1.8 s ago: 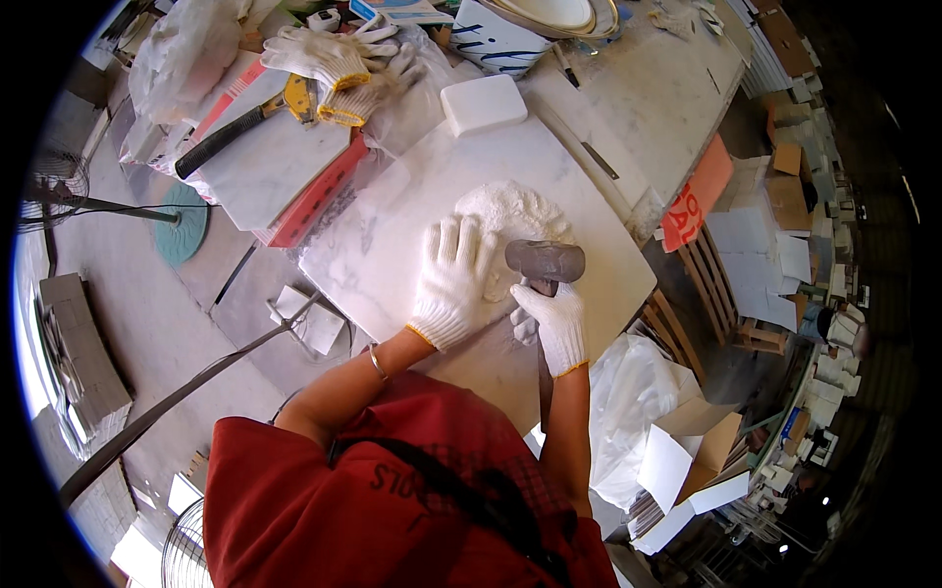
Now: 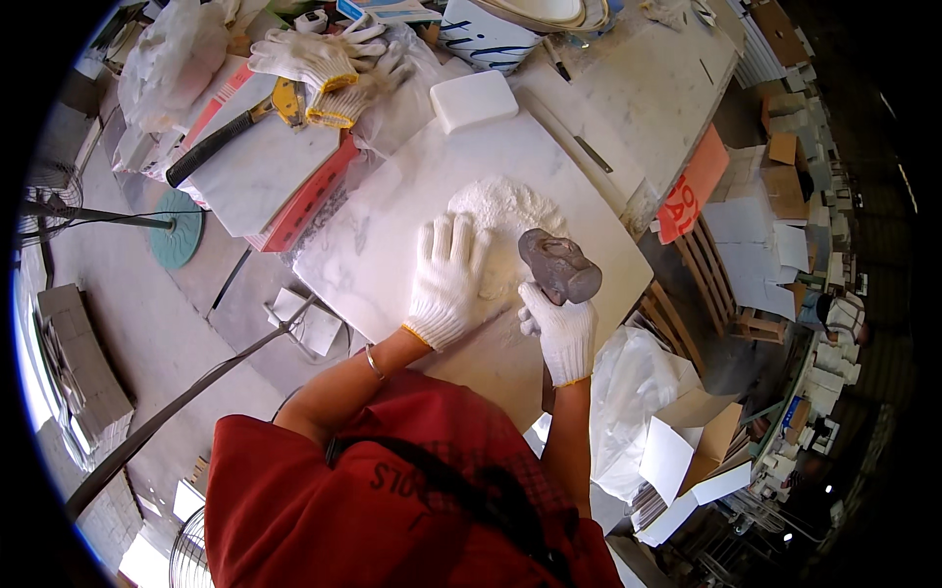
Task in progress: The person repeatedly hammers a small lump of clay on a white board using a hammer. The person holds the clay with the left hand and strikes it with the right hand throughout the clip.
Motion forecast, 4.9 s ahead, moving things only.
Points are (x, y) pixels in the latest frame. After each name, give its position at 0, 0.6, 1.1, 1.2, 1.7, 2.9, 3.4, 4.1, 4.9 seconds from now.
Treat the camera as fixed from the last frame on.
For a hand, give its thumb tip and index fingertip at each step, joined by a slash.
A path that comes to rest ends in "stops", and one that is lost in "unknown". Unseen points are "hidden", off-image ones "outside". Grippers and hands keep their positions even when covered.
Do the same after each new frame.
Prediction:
heavy metal hammer: (559, 275) (528, 269) (529, 268) (532, 266) (527, 262) (546, 269) (544, 266) (570, 279) (528, 261)
right hand: (521, 283)/(529, 281) (506, 286)/(515, 283) (504, 281)/(511, 282) (504, 279)/(513, 277) (502, 278)/(511, 280) (514, 284)/(521, 283) (514, 284)/(524, 281) (529, 288)/(536, 283) (503, 278)/(510, 284)

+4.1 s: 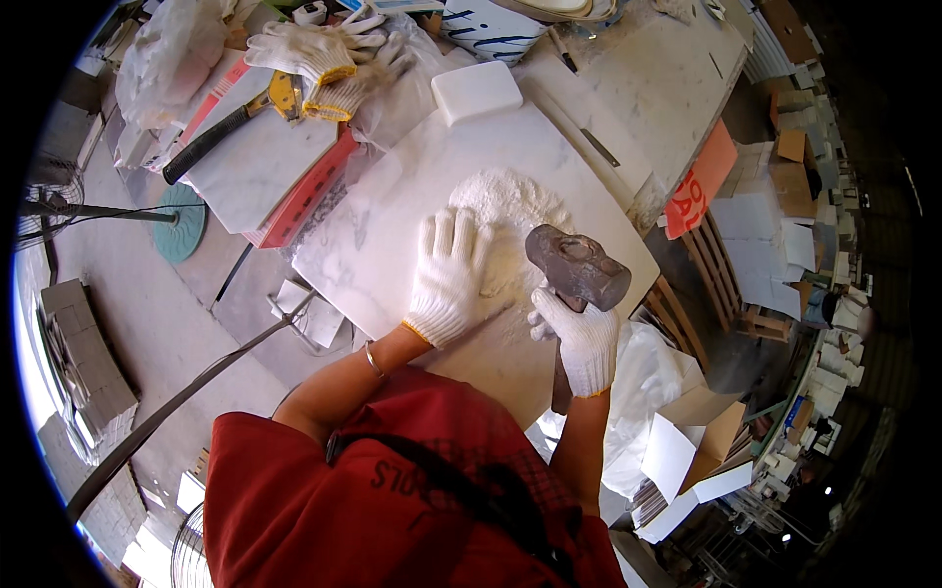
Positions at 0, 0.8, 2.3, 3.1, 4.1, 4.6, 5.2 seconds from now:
heavy metal hammer: (575, 278) (533, 258) (522, 274) (561, 269) (542, 262) (516, 258) (559, 354)
pile of white clay powder: (505, 228) (505, 228) (505, 228) (505, 228) (505, 228) (505, 228) (531, 284)
left hand: (509, 286)/(489, 225) (510, 282)/(490, 224) (502, 281)/(487, 222) (511, 284)/(492, 224) (514, 286)/(492, 224) (498, 284)/(485, 225) (537, 250)/(546, 195)
right hand: (533, 286)/(541, 281) (507, 275)/(514, 281) (503, 291)/(512, 290) (527, 284)/(535, 283) (515, 280)/(525, 276) (498, 289)/(509, 293) (534, 362)/(537, 364)

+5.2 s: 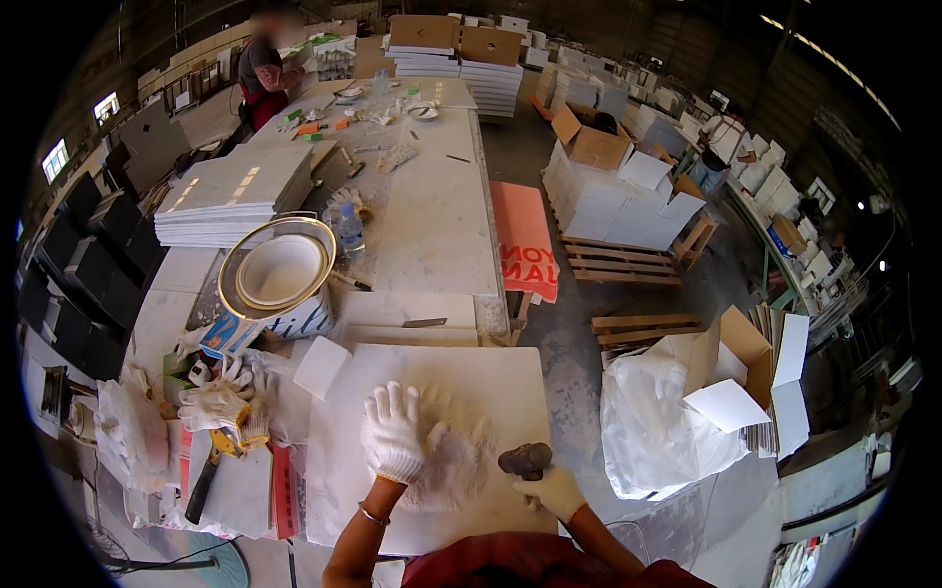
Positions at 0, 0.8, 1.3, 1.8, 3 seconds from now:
pile of white clay powder: (446, 448) (433, 452) (430, 445) (421, 443) (430, 447)
left hand: (436, 425)/(406, 392) (470, 414)/(460, 389) (456, 443)/(449, 416) (476, 428)/(477, 411) (406, 416)/(391, 387)

